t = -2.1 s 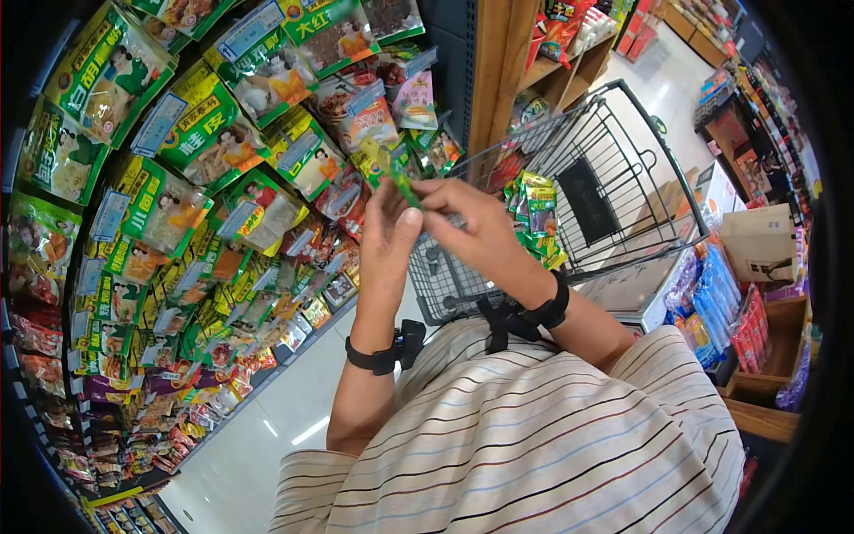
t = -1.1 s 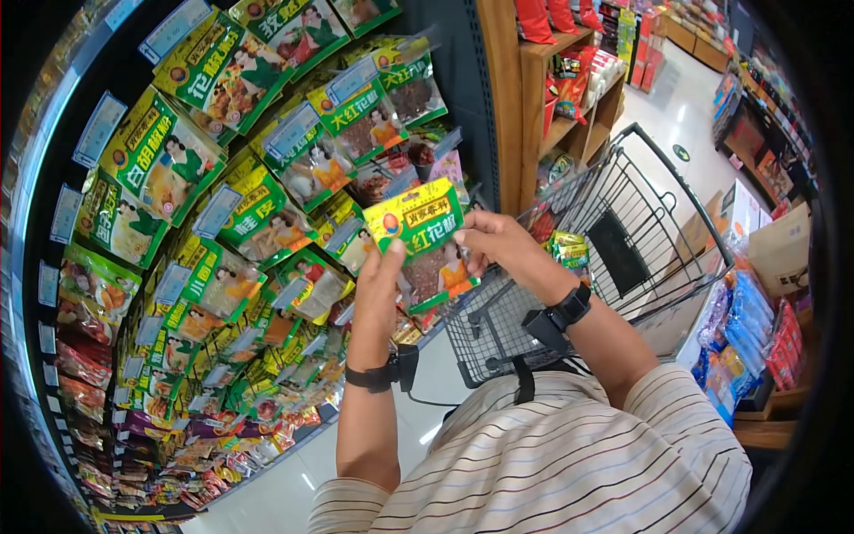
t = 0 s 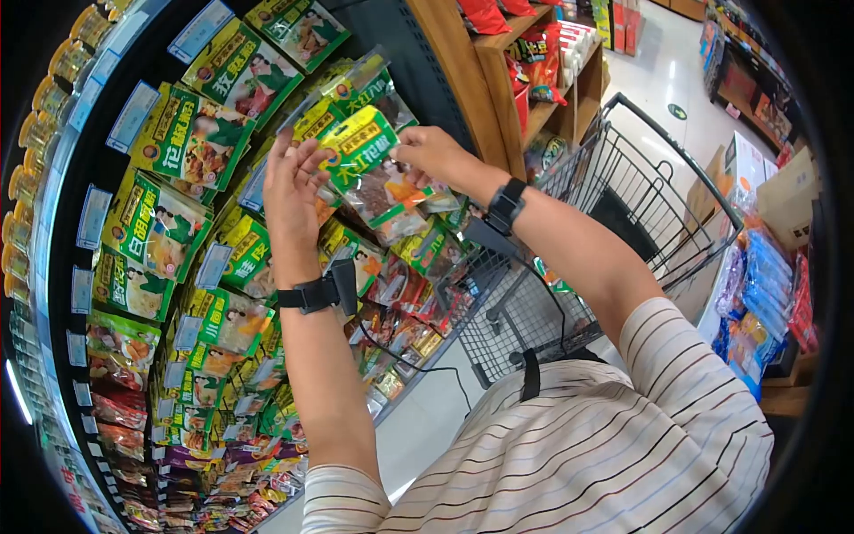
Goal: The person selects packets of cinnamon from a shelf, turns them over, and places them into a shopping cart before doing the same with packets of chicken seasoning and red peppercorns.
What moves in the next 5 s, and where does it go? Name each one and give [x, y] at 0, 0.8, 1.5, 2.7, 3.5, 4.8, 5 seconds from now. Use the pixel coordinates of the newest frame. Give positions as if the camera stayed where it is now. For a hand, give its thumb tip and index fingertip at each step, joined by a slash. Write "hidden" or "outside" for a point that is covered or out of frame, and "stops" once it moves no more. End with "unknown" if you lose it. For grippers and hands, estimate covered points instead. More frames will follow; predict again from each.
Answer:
green and yellow red peppercorn packet: [374, 170] [337, 157] [338, 147] [326, 150] stops
green and yellow red peppercorn packet: hidden hidden hidden hidden [583, 246] [531, 234] [493, 238]
left hand: [290, 149]/[292, 132] [294, 151]/[292, 135] [323, 153]/[320, 146] [507, 254]/[511, 255] [537, 253]/[541, 261] [527, 243]/[521, 245] [499, 250]/[504, 245]
right hand: [394, 152]/[401, 160] [353, 138]/[358, 145] [363, 136]/[364, 135] [558, 246]/[557, 253] [592, 245]/[595, 251] [538, 251]/[539, 245] [508, 267]/[509, 256]

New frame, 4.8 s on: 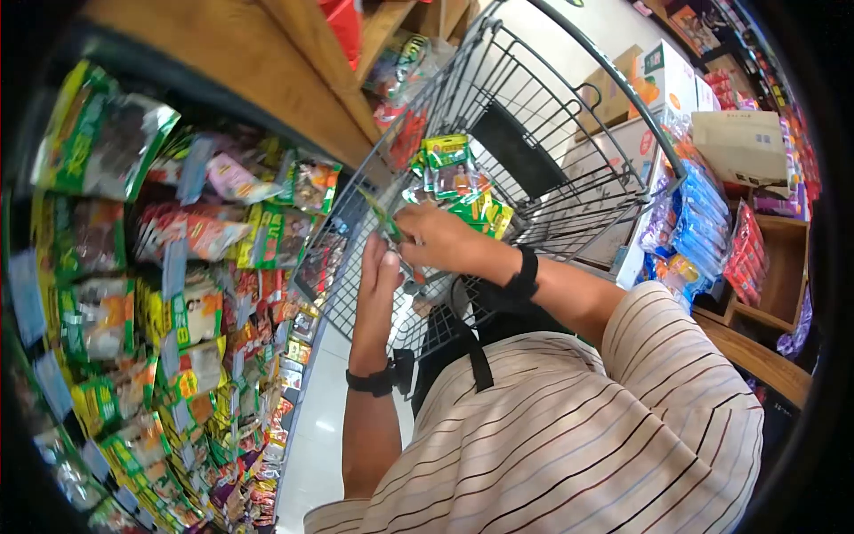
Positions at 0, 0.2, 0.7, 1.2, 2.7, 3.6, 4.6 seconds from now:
green and yellow red peppercorn packet: [388, 227] [331, 275] [291, 372] [285, 383] [273, 375] [192, 292] [103, 280]
left hand: [385, 253]/[378, 238] [344, 294]/[350, 268] [282, 387]/[283, 357] [283, 410]/[278, 379] [299, 410]/[276, 380] [48, 361]/[54, 301] unknown
right hand: [404, 253]/[404, 238] [364, 321]/[360, 301] [320, 375]/[315, 360] unknown

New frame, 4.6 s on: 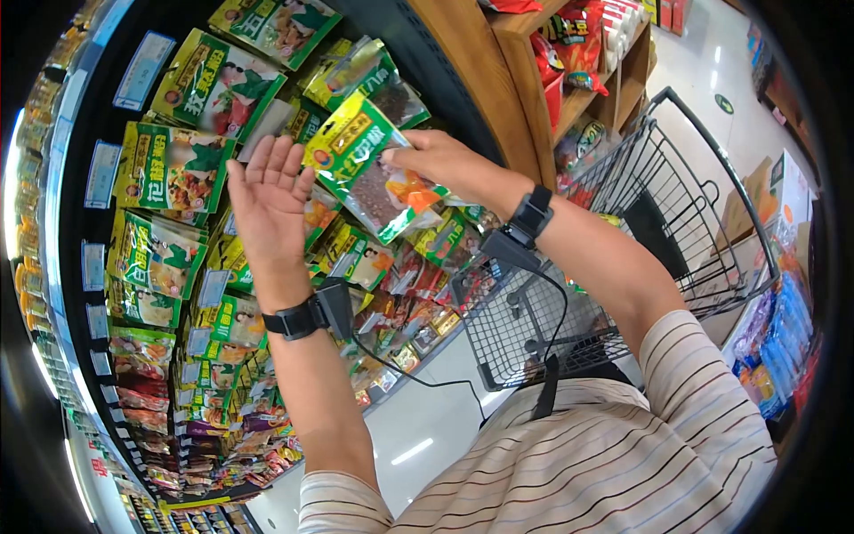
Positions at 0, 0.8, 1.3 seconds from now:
green and yellow red peppercorn packet: [374, 167] [333, 169] [328, 157]
right hand: [388, 157]/[386, 166] [341, 156]/[346, 166] [341, 150]/[353, 156]

